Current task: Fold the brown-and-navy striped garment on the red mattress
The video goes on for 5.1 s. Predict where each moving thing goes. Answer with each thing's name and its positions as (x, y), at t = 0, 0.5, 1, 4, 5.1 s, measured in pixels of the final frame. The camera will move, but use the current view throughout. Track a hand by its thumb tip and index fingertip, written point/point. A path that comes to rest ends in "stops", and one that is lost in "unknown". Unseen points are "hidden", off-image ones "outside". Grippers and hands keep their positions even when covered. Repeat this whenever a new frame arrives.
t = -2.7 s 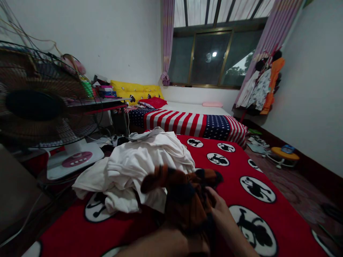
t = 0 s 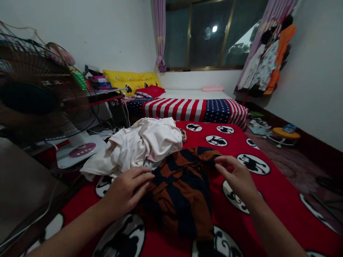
brown-and-navy striped shirt: (180, 189) (186, 189) (198, 184) (217, 180) (232, 176)
left hand: (146, 184)/(155, 178) (155, 201)/(154, 196) (148, 167)/(152, 164) (171, 171)/(168, 154) (171, 164)/(176, 163)
right hand: (216, 165)/(215, 160) (214, 173)/(220, 177) (268, 153)/(279, 145) (242, 162)/(241, 155) (313, 190)/(309, 195)

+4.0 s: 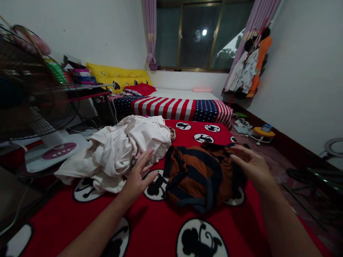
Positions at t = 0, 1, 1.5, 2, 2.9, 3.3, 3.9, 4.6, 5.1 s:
brown-and-navy striped shirt: (203, 176) (215, 171) (215, 206) (206, 207) (174, 191) (184, 175) (196, 157) (211, 155) (210, 200)
left hand: (157, 168)/(155, 152) (157, 161)/(163, 160) unknown
right hand: (225, 157)/(224, 151) (280, 179)/(278, 183) (267, 256)/(250, 235) outside (267, 236)/(258, 232) unknown

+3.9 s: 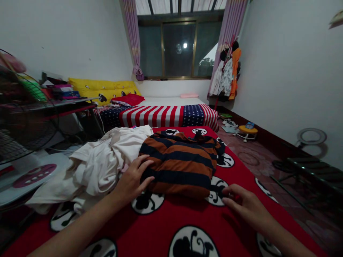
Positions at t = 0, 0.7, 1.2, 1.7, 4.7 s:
brown-and-navy striped shirt: (182, 163) (189, 160) (195, 204) (194, 193) (191, 185)
left hand: (151, 173)/(154, 160) (139, 150)/(140, 153) (174, 225)/(181, 225) (171, 157)/(173, 145) (156, 142)/(157, 140)
right hand: (223, 195)/(221, 191) (245, 161)/(248, 162) (240, 197)/(237, 195) (208, 159)/(207, 154) (210, 135)/(210, 136)

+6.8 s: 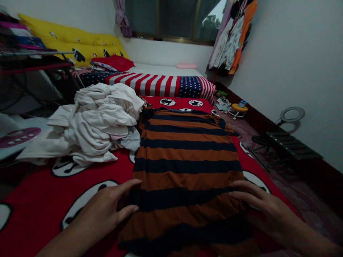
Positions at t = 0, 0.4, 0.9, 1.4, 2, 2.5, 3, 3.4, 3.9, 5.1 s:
brown-and-navy striped shirt: (186, 175) (187, 155) (186, 158) (183, 145) (183, 149) (187, 152) (198, 150) (197, 150) (194, 147) (197, 151)
left hand: (137, 205)/(141, 184) (119, 182)/(120, 175) (141, 162)/(140, 149) (136, 168)/(136, 162) (133, 197)/(137, 187) (152, 184)/(151, 178) unknown
right hand: (243, 204)/(228, 196) (269, 185)/(263, 182) (200, 143)/(195, 143) (141, 118)/(145, 116) (162, 119)/(167, 119) (165, 98)/(166, 97) (184, 112)/(186, 115) (190, 114)/(193, 115) (179, 108)/(178, 105) (196, 128)/(198, 130)

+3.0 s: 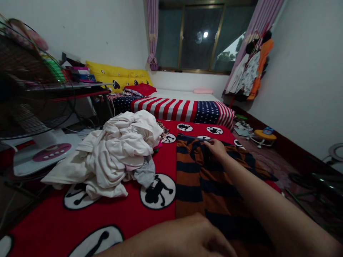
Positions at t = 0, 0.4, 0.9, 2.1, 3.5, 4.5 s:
brown-and-navy striped shirt: (220, 193) (220, 194) (216, 189) (219, 196) (226, 197) (219, 209)
right hand: (203, 142)/(206, 145) (210, 146)/(213, 147) (197, 137)/(196, 134) (217, 164)/(221, 167) unknown

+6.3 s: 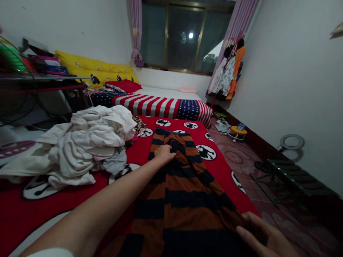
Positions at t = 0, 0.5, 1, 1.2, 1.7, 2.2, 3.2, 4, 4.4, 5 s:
brown-and-navy striped shirt: (180, 196) (172, 184) (175, 172) (174, 172) (175, 183) (172, 198) (173, 196) (169, 196) (169, 166) (170, 165)
left hand: (178, 153)/(173, 152) (164, 144)/(162, 138) (163, 148)/(164, 132) (161, 144)/(161, 129) (162, 145)/(162, 136) (159, 158)/(163, 150) (131, 243)/(153, 221) outside (151, 153)/(154, 156) (147, 179)/(153, 172)

